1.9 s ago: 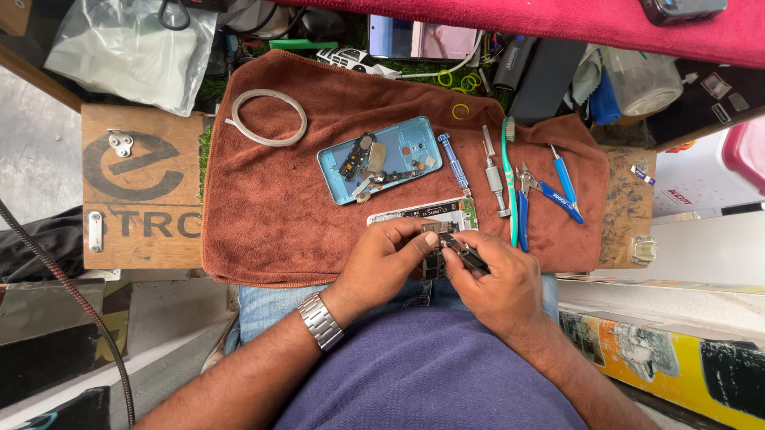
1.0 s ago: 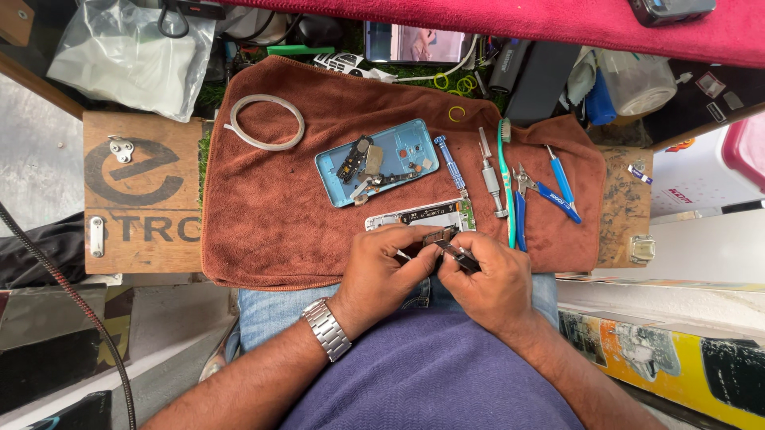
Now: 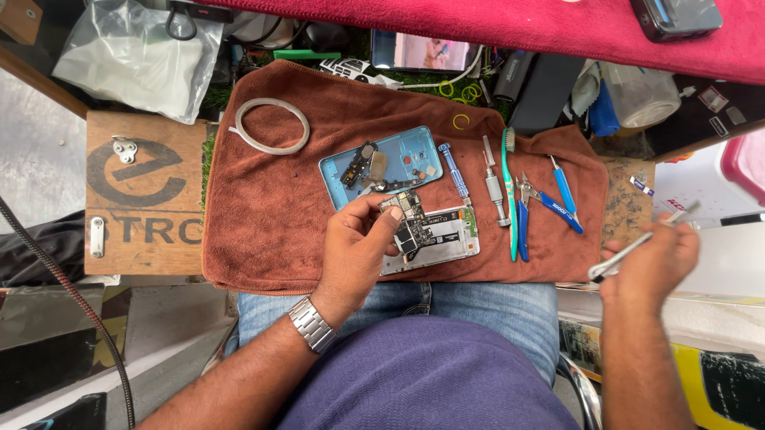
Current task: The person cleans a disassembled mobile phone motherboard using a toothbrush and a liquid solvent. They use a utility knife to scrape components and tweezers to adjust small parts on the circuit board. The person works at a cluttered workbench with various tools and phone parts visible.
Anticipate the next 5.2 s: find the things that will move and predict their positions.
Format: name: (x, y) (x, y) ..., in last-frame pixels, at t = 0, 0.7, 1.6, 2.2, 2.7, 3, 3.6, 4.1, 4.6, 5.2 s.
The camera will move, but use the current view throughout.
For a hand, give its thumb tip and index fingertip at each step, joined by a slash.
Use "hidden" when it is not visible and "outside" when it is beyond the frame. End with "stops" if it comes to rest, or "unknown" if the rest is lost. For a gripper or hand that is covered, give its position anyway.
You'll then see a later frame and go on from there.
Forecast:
phone motherboard: (409, 222) (419, 230) (419, 233) (423, 235) (427, 237) stops
silver utility knife: (639, 242) (476, 253) (534, 254) (520, 272) (521, 284) (510, 284) (510, 278) (514, 271) stops
left hand: (398, 211)/(404, 204) (409, 217)/(416, 210) (407, 218)/(413, 216) (410, 221)/(418, 220) (417, 224)/(425, 220) stops
right hand: (656, 220)/(661, 212) (478, 237)/(470, 227) (486, 265)/(474, 235) (481, 251)/(477, 233) (472, 258)/(474, 240) (463, 264)/(466, 241) (461, 259)/(462, 241) (468, 254)/(464, 238) stops

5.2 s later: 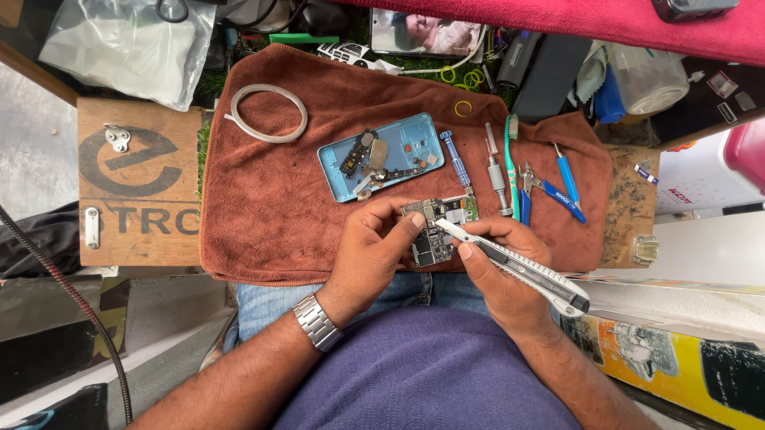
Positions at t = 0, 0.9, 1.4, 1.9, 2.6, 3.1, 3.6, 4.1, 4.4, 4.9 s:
phone motherboard: (428, 232) (426, 230) (426, 230) (426, 230) (426, 231) (413, 219) (394, 207) (408, 226) stops
silver utility knife: (515, 265) (512, 267) (513, 270) (513, 270) (515, 269) (526, 266) (487, 237) (454, 219) (455, 223) (497, 212)
left hand: (417, 217)/(428, 212) (416, 216)/(427, 213) (416, 215)/(425, 212) (415, 216)/(425, 213) (416, 215)/(425, 211) (402, 205)/(410, 201) (381, 193)/(387, 191) (400, 209)/(408, 210) stops
right hand: (467, 248)/(465, 231) (464, 248)/(464, 229) (463, 248)/(466, 229) (461, 247)/(464, 229) (463, 248)/(466, 230) (475, 236)/(479, 219) (459, 214)/(466, 197) (433, 196)/(441, 185) (430, 205)/(438, 194) (501, 200)/(494, 182)

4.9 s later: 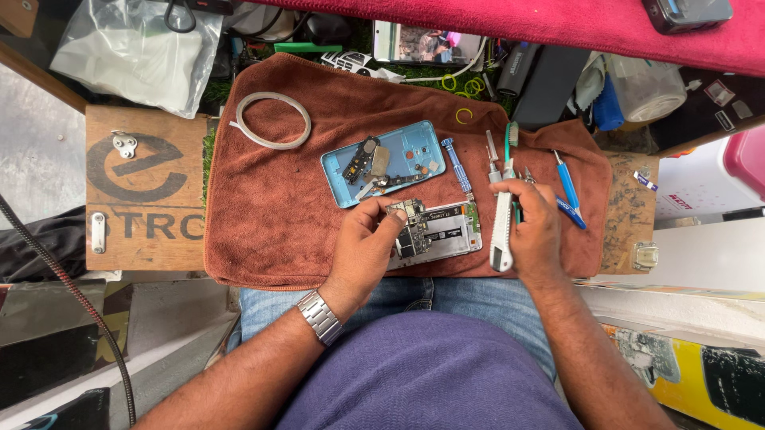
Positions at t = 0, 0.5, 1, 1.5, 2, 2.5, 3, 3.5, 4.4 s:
phone motherboard: (410, 228) (410, 230) (409, 229) (410, 229) (408, 221) (405, 219) (408, 213) (405, 208) (402, 221)
green toothbrush: (510, 171) (510, 171) (516, 177) (515, 177) (503, 197) (469, 236) (467, 236) (469, 233) (453, 239)
left hand: (403, 212)/(409, 214) (402, 212)/(410, 215) (401, 212)/(409, 213) (401, 213)/(408, 215) (394, 208)/(402, 204) (395, 205)/(398, 200) (393, 205)/(403, 199) (391, 200)/(399, 192) (387, 200)/(398, 202)
right hand: (504, 203)/(497, 185) (513, 216)/(498, 185) (514, 199)/(526, 173) (506, 190)/(517, 171) (504, 211)/(496, 194) (477, 238)/(467, 222) (470, 237)/(464, 221) (472, 236)/(472, 218) (459, 242)/(459, 230)

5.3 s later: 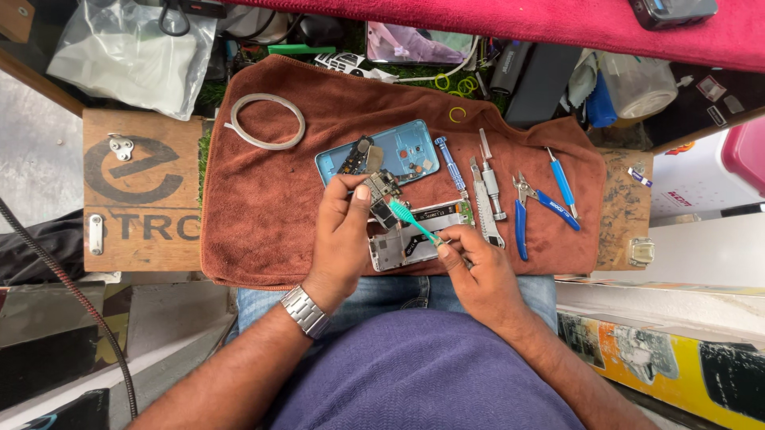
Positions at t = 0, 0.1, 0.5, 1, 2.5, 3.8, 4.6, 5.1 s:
phone motherboard: (384, 198) (397, 206) (410, 220) (408, 219) (410, 231) (401, 226) (391, 220) (384, 215)
green toothbrush: (433, 238) (433, 234) (459, 220) (441, 233) (524, 179) (538, 205) stops
left hand: (364, 191)/(374, 189) (381, 193)/(389, 190) (390, 201)/(403, 202) (389, 202)/(399, 202) (407, 227)/(417, 213) (401, 219)/(405, 212) (392, 216)/(393, 203) (390, 214)/(389, 201)
right hand: (440, 247)/(440, 238) (439, 245)/(440, 235) (470, 235)/(468, 223) (451, 244)/(454, 233) (505, 202)/(504, 191) (476, 205)/(476, 184) (483, 205)/(478, 190) (472, 180)/(471, 149)

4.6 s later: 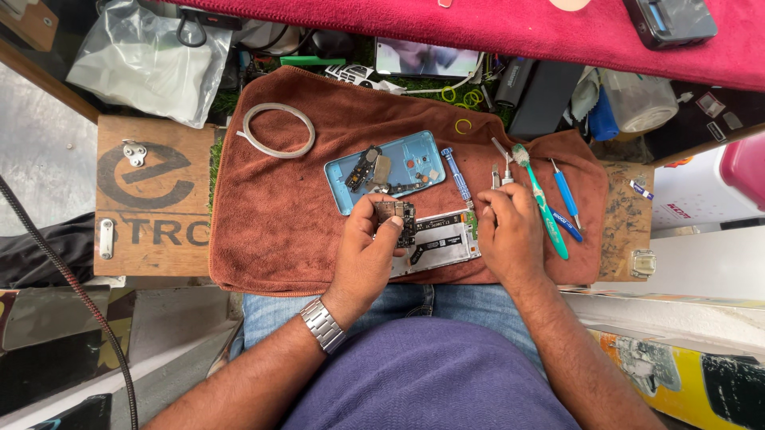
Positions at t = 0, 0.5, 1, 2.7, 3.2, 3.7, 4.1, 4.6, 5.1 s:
phone motherboard: (397, 223) (390, 219) (387, 222) hidden hidden (404, 198) (424, 206) (456, 238) (455, 245)
red tweezers: (445, 2) (445, 2) outside hidden hidden (538, 162) (543, 188) (564, 236) (556, 257)
right hand: (488, 211)/(483, 196) (478, 185)/(476, 155) outside unknown

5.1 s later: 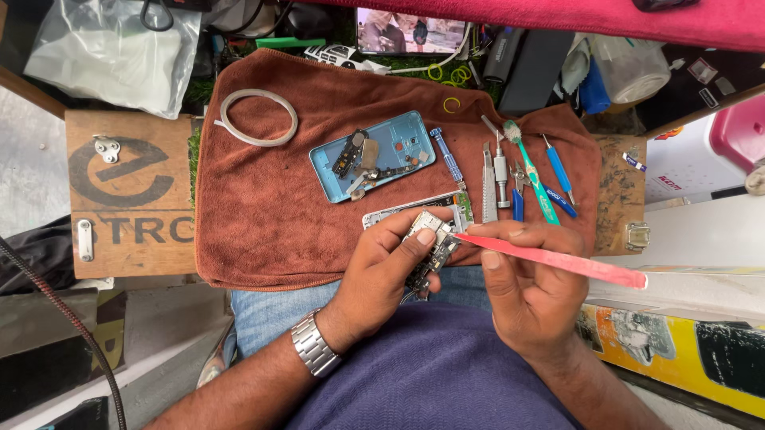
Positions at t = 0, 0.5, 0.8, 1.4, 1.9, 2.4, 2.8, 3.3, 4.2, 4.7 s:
phone motherboard: (430, 248) (417, 238) stops
red tweezers: (550, 258) (515, 285) (534, 270) (543, 264) (542, 252) (530, 274) (530, 274) (532, 255) (535, 252) (544, 257)
left hand: (430, 231)/(453, 216) (423, 235)/(441, 212) (427, 238)/(444, 221) (433, 242)/(448, 229) (433, 242)/(448, 231) (429, 238)/(443, 218) (429, 238)/(444, 218) (427, 239)/(442, 225) (429, 240)/(445, 229) (431, 240)/(441, 218)
right hand: (491, 253)/(512, 230) (472, 264)/(494, 250) (483, 258)/(504, 239) (489, 257)/(507, 242) (493, 252)/(512, 237) (480, 259)/(498, 247) (480, 259)/(499, 244) (485, 251)/(497, 235) (488, 249)/(500, 236) (496, 249)/(517, 232)

